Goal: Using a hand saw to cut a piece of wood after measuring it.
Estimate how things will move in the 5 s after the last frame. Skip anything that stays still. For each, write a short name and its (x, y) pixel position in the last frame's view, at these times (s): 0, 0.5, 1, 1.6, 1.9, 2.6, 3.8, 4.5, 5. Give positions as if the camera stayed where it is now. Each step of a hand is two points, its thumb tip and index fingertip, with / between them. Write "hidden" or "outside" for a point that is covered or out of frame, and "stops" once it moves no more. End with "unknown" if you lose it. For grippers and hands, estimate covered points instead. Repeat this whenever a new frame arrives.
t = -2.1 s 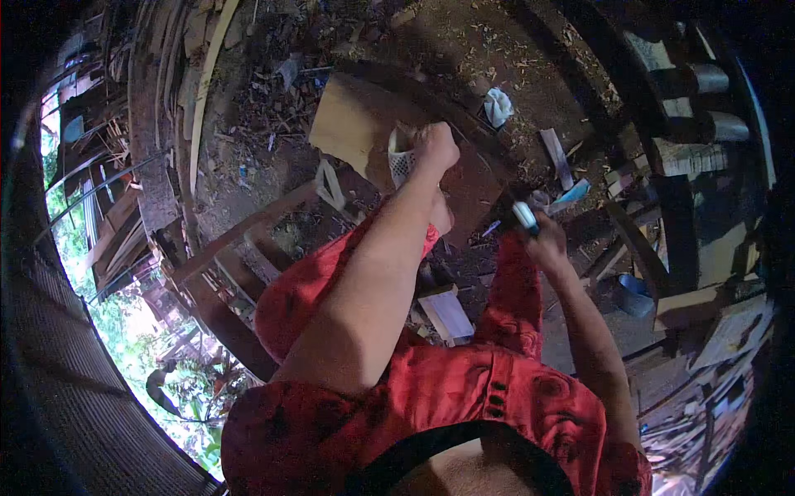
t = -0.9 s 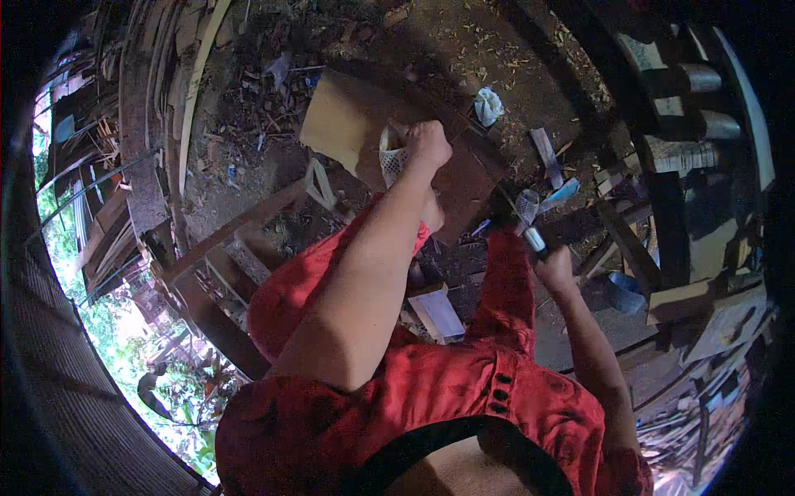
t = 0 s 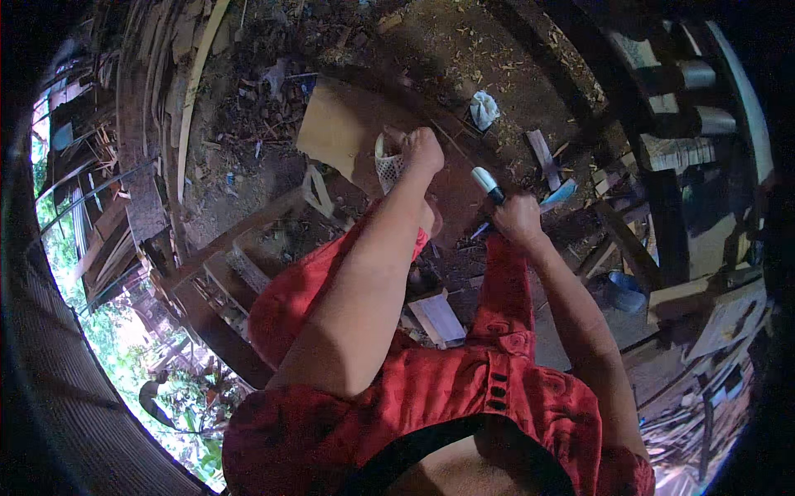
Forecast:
hand saw with white and dark handle: (472, 166) (478, 175) (520, 236) (505, 212) (516, 219) (488, 182) (501, 192) (516, 225) (506, 207)
right hand: (492, 206)/(504, 205) (505, 214)/(511, 200) (537, 274)/(543, 254) (525, 253)/(529, 238) (531, 254)/(535, 238) (507, 220)/(518, 207) (518, 231)/(518, 217) (530, 268)/(538, 254) (523, 248)/(529, 233)

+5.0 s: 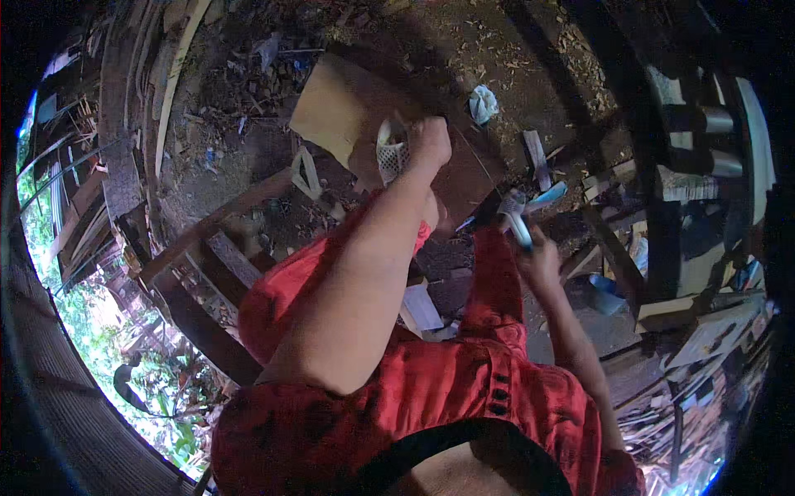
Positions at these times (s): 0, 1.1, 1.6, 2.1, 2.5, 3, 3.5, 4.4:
hand saw with white and dark handle: (506, 207) (487, 177) (488, 179) (490, 164) (480, 170) (497, 202) (497, 191) (508, 219)
left hand: (437, 130)/(438, 128) (435, 138)/(435, 133) (436, 137)/(435, 136) (388, 102)/(377, 89) (434, 143)/(426, 135) (435, 149)/(426, 129) (435, 144)/(427, 131) (435, 139)/(428, 126)
right hand: (519, 249)/(526, 235) (507, 217)/(510, 204) (503, 211)/(505, 202) (505, 198)/(512, 184) (496, 214)/(505, 206) (517, 254)/(525, 237) (514, 225)/(517, 213) (535, 273)/(540, 263)

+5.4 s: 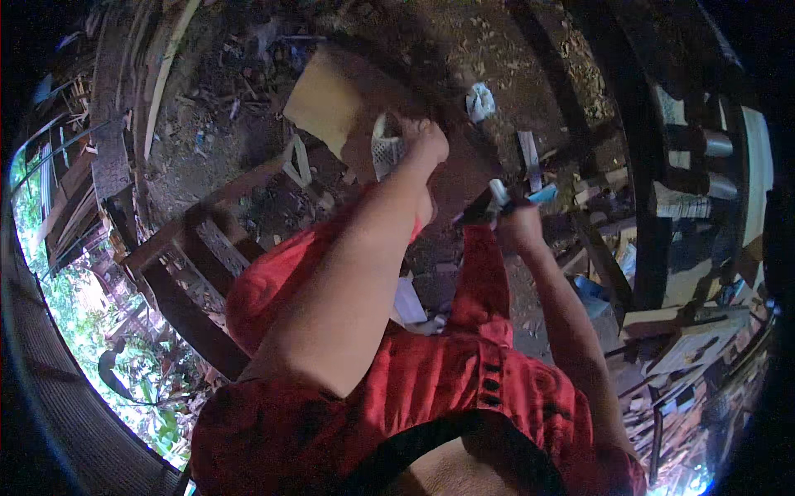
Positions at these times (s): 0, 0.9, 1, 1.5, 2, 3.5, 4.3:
hand saw with white and dark handle: (491, 177) (502, 229) (501, 229) (506, 217) (499, 217) (480, 170) (506, 227)
right hand: (507, 226)/(509, 209) (518, 283)/(528, 274) (512, 285)/(527, 271) (522, 288)/(541, 270) (513, 267)/(526, 259) (492, 216)/(503, 213) (518, 272)/(528, 264)

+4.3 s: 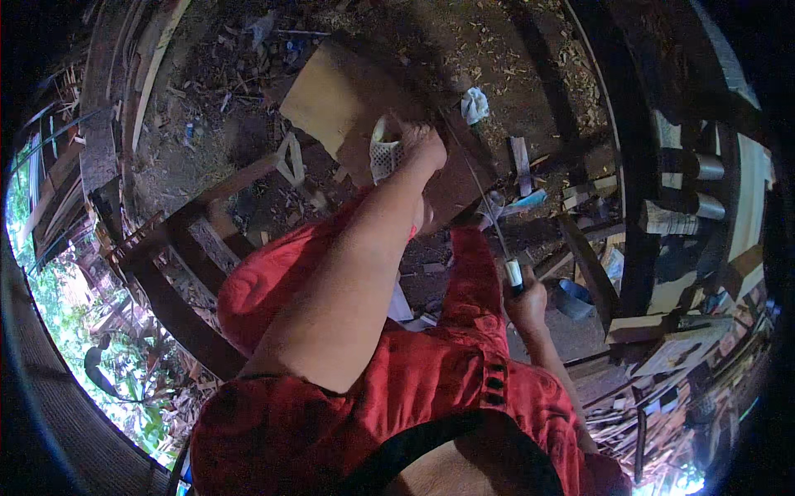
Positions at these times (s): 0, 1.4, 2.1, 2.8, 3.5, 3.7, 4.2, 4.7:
hand saw with white and dark handle: (499, 233) (482, 183) (475, 176) (500, 225) (504, 241) (488, 199) (495, 204) (508, 244)
right hand: (510, 278)/(519, 270) (499, 225)/(504, 214) (489, 223)/(500, 211) (511, 270)/(521, 252) (519, 282)/(525, 269) (506, 239)/(511, 230) (508, 243)/(513, 227) (517, 279)/(525, 268)

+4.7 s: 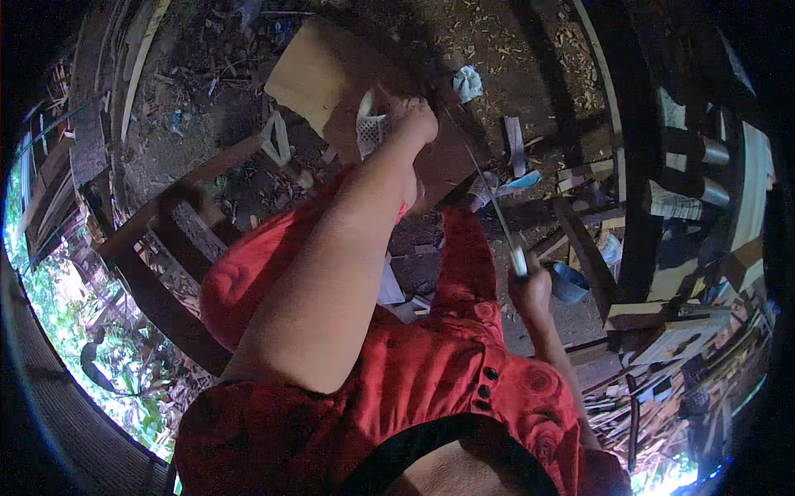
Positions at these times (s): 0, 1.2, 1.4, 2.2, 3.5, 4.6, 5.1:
hand saw with white and dark handle: (502, 223) (498, 208) (463, 144) (484, 140) (490, 176) (504, 206) (486, 184)
right hand: (511, 261)/(520, 249) (508, 248)/(517, 241) (478, 190)/(490, 181) (489, 183)/(498, 169) (501, 206)/(507, 203) (520, 247)/(526, 236) (501, 227)/(508, 213)

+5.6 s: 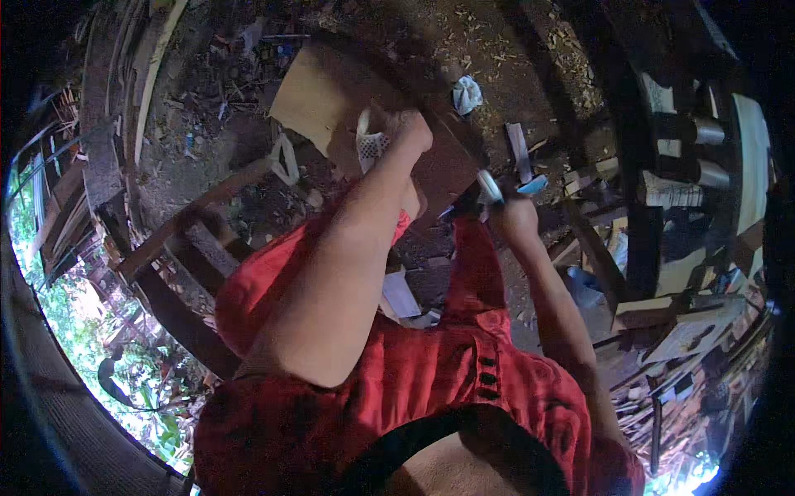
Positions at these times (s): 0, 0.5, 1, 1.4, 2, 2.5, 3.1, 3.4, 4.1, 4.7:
hand saw with white and dark handle: (478, 169) (518, 234) (512, 230) (497, 196) (471, 161) (480, 182) (478, 170) (509, 225) (511, 219) (505, 221)
right hand: (498, 214)/(503, 200) (535, 287)/(543, 265) (526, 267)/(533, 248) (514, 227)/(515, 219) (495, 203)/(500, 193) (499, 217)/(503, 201) (497, 206)/(504, 195) (531, 270)/(537, 258) (530, 263)/(538, 247) (524, 264)/(533, 245)

